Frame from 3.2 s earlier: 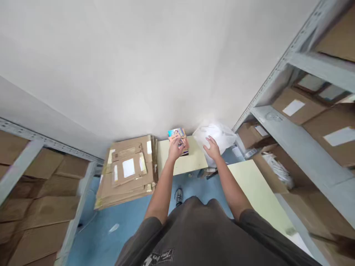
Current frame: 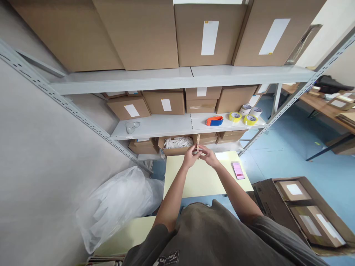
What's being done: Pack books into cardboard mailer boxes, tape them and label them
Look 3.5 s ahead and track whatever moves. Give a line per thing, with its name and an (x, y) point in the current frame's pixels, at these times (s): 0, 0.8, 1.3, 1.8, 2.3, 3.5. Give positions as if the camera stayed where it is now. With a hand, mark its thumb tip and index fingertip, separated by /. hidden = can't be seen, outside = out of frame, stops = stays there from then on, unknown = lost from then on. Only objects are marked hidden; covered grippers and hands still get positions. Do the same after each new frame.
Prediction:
small pink book: (198, 143) (196, 147) (193, 148) (181, 159) (172, 166) (177, 170)
left hand: (201, 152)/(198, 145) (198, 150)/(196, 144) (189, 152)/(187, 146) unknown
right hand: (198, 156)/(196, 147) (201, 153)/(200, 145) (197, 153)/(197, 148) (195, 161)/(196, 160) (196, 163)/(198, 160) (137, 230)/(125, 223)

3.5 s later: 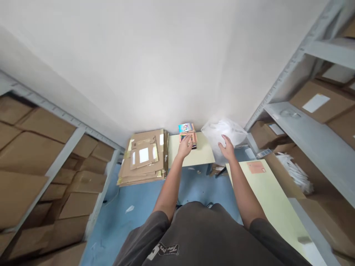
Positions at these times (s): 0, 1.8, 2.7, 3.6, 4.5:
cardboard mailer box: (144, 153) (125, 155) (198, 144) (295, 179) (277, 197)
left hand: (194, 141)/(194, 135) (116, 164)/(116, 161) (183, 145)/(186, 138) (275, 165)/(271, 162) (271, 183)/(278, 177)
right hand: (219, 143)/(221, 135) (146, 156)/(149, 152) (214, 158)/(218, 153) (295, 205)/(302, 206) (277, 227)/(277, 226)

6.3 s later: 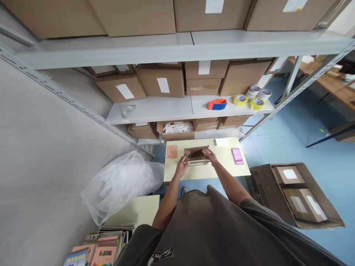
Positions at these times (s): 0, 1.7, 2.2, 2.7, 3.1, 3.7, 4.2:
orange and blue tape dispenser: (217, 105) (217, 105) (217, 105) (217, 105) (214, 104) (209, 115) (199, 152)
left hand: (189, 162)/(187, 157) (190, 157)/(186, 152) (188, 152)/(184, 148) (186, 151)/(182, 148) (185, 152)/(182, 147) (187, 153)/(184, 148) (188, 151)/(185, 149)
right hand: (204, 152)/(206, 148) (205, 156)/(204, 155) (204, 152)/(205, 151) (219, 113)/(220, 106) (215, 109)/(215, 104) (209, 120)/(211, 113) (197, 154)/(200, 151)

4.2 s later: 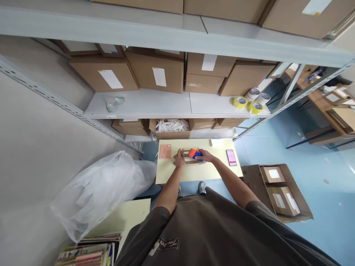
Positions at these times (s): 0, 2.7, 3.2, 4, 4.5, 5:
cardboard mailer box: (190, 157) (194, 161) (195, 161) (198, 159) (199, 156) (201, 156)
orange and blue tape dispenser: (196, 154) (193, 156) (194, 156) (199, 155) (216, 153) (230, 152)
left hand: (183, 153)/(180, 149) (181, 157)/(182, 158) (188, 163)/(184, 152) (191, 164)/(189, 151) (191, 162)/(189, 150) (192, 161)/(190, 150)
right hand: (195, 157)/(197, 154) (192, 160)/(194, 157) (192, 160)/(193, 157) (197, 159)/(201, 155) (215, 156)/(219, 153) (227, 155)/(232, 153)

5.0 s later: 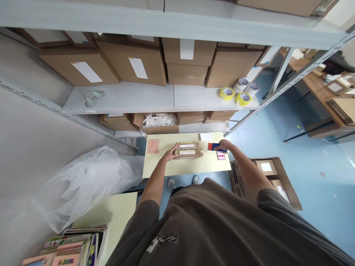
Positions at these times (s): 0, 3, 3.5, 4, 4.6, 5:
orange and blue tape dispenser: (216, 146) (210, 153) stops
left hand: (178, 156)/(176, 145) (176, 159)/(173, 153) (173, 148)/(175, 145) (177, 161)/(176, 152) (176, 157)/(176, 157) (174, 159)/(173, 158)

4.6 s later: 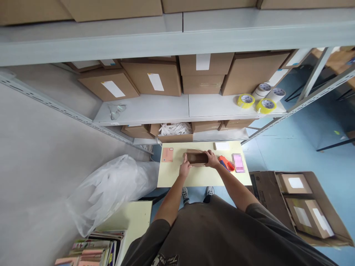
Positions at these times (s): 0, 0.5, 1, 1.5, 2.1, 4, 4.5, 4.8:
left hand: (190, 166)/(191, 167) (188, 168)/(187, 168) (187, 170)/(186, 165) (185, 170)/(186, 164) (186, 170)/(186, 166) (186, 171)/(186, 169) (186, 171)/(186, 169) (183, 171)/(184, 170)
right hand: (205, 165)/(202, 152) (205, 164)/(203, 153) (207, 164)/(204, 154) (207, 163)/(205, 155) (206, 167)/(206, 155) (207, 168)/(208, 155) unknown

